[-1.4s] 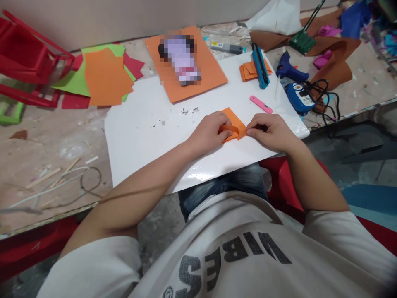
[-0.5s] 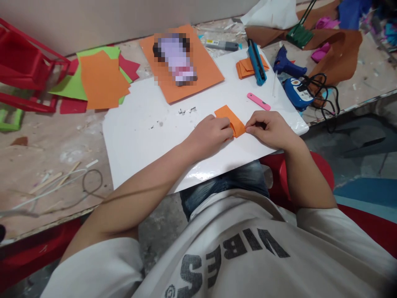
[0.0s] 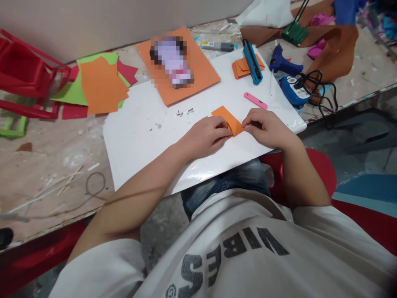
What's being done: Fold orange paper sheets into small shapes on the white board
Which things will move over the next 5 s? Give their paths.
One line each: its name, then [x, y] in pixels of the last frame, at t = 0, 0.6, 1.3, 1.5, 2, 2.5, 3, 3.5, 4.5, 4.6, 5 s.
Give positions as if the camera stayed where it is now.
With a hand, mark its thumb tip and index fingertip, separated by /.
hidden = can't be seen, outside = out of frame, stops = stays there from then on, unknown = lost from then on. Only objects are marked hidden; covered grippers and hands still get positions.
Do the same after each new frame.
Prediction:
folded orange paper: [228, 122] [228, 122] [227, 122] [228, 122] [227, 122] [219, 117] [192, 94] [196, 102] stops
left hand: [225, 135]/[232, 137] [228, 143]/[231, 139] [225, 145]/[228, 141] [220, 141]/[217, 149] [218, 138]/[218, 140] [211, 121]/[211, 125] [179, 86]/[185, 83] [184, 90]/[184, 97] [195, 88]/[184, 98] stops
right hand: [244, 128]/[243, 130] [243, 128]/[242, 130] [243, 129]/[243, 131] [243, 129]/[243, 131] [242, 128]/[241, 128] [230, 124]/[221, 120] [192, 84]/[188, 84] [189, 80]/[191, 87] [191, 65]/[201, 83] [191, 64]/[204, 83] [195, 64]/[204, 84]

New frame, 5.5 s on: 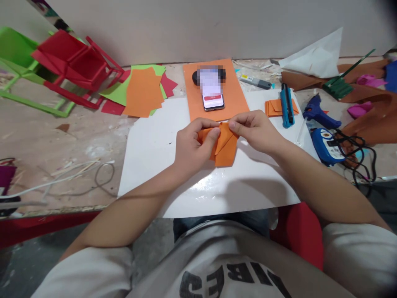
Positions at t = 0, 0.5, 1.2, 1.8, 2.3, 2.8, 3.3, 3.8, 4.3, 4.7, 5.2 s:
folded orange paper: [224, 142] [224, 140] [226, 139] [228, 142] [227, 143] [226, 145] [228, 150] [226, 147] [224, 142] [225, 141] [227, 145]
left hand: [222, 127]/[215, 128] [220, 124]/[212, 128] [226, 129]/[212, 136] [232, 135]/[218, 141] [226, 134]/[217, 140] [226, 140]/[223, 140] [234, 141]/[228, 145] [238, 142]/[225, 143] [229, 139]/[219, 143] [232, 137]/[219, 142] [236, 138]/[218, 149]
right hand: [219, 122]/[227, 134] [223, 119]/[228, 130] [231, 118]/[228, 127] [233, 120]/[231, 128] [233, 130]/[223, 126] [235, 136]/[227, 137] [233, 135]/[230, 137] [229, 132]/[226, 124] [231, 128]/[226, 120] [230, 122]/[229, 129] [232, 122]/[231, 130]

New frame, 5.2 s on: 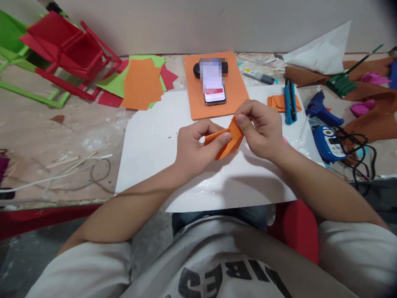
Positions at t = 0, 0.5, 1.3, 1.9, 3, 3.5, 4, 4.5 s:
folded orange paper: [229, 139] [230, 138] [226, 138] [230, 135] [227, 135] [232, 144] [235, 148] [231, 142]
left hand: [239, 132]/[219, 144] [235, 137]/[219, 145] [241, 138]/[226, 122] [233, 126]/[222, 127] [229, 119]/[220, 131] [238, 129]/[226, 140] [233, 137]/[227, 146] [231, 130]/[225, 139]
right hand: [235, 115]/[233, 124] [237, 115]/[233, 122] [235, 120]/[228, 125] [232, 112]/[229, 112] [224, 117]/[231, 123] [224, 118]/[233, 126] [226, 119]/[235, 127] [231, 110]/[245, 123]

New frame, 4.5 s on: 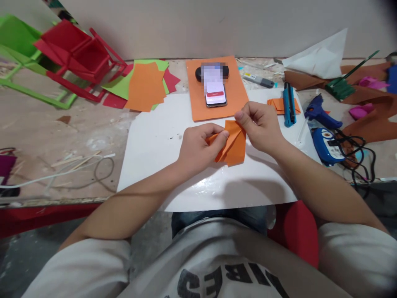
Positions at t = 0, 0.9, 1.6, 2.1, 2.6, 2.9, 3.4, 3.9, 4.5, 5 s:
folded orange paper: [231, 142] [226, 129] [226, 124] [225, 125] [228, 118] [219, 113] [225, 114] [224, 113] [224, 119] [223, 125]
left hand: [230, 131]/[225, 140] [231, 134]/[209, 107] [232, 130]/[214, 114] [233, 127]/[211, 113] [229, 121]/[203, 109] [214, 110]/[189, 97] [226, 120]/[202, 99] [222, 125]/[202, 101] [223, 126]/[205, 106] [223, 122]/[216, 121]
right hand: [230, 112]/[244, 124] [231, 109]/[240, 120] [224, 116]/[225, 117] [224, 114]/[226, 116] [236, 96]/[244, 109] [231, 115]/[244, 117] [224, 118]/[242, 100] [232, 118]/[236, 108] [225, 122]/[236, 117] [223, 126]/[235, 118]

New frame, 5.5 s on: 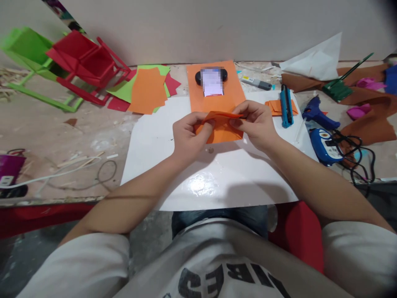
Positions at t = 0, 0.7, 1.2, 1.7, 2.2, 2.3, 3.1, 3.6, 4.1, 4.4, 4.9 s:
folded orange paper: [221, 126] [221, 125] [224, 121] [221, 118] [222, 114] [221, 114] [223, 123] [225, 123] [224, 122] [220, 126] [223, 125]
left hand: [215, 120]/[211, 121] [220, 118]/[214, 121] [209, 118]/[211, 121] [214, 119]/[207, 120] [222, 121]/[212, 110] [222, 119]/[214, 115] [222, 125]/[217, 128] [228, 124]/[217, 137] [219, 126]/[214, 136] [227, 129]/[219, 128] [221, 131]/[217, 138]
right hand: [223, 123]/[234, 117] [223, 122]/[235, 116] [227, 119]/[237, 116] [229, 122]/[233, 121] [225, 119]/[240, 104] [225, 119]/[241, 104] [217, 128]/[228, 107] [219, 128]/[228, 111] [227, 123]/[231, 108] [225, 128]/[228, 111] [228, 126]/[240, 116]

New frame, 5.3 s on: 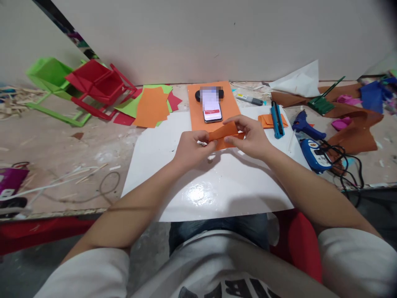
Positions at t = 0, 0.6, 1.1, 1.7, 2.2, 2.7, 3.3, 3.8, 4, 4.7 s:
left hand: [216, 142]/[213, 146] [223, 137]/[217, 137] [215, 130]/[207, 118] [225, 141]/[223, 131] [220, 130]/[216, 130] [218, 131]/[210, 133] [204, 132]/[209, 136] [220, 134]/[212, 131] [219, 135]/[213, 134] [222, 136]/[215, 136]
right hand: [220, 140]/[224, 126] [224, 133]/[229, 123] [225, 136]/[227, 122] [215, 138]/[216, 135] [221, 132]/[224, 129] [222, 136]/[228, 128] [228, 128]/[232, 131] [230, 135]/[232, 137] [222, 135]/[227, 128] [224, 133]/[225, 133]

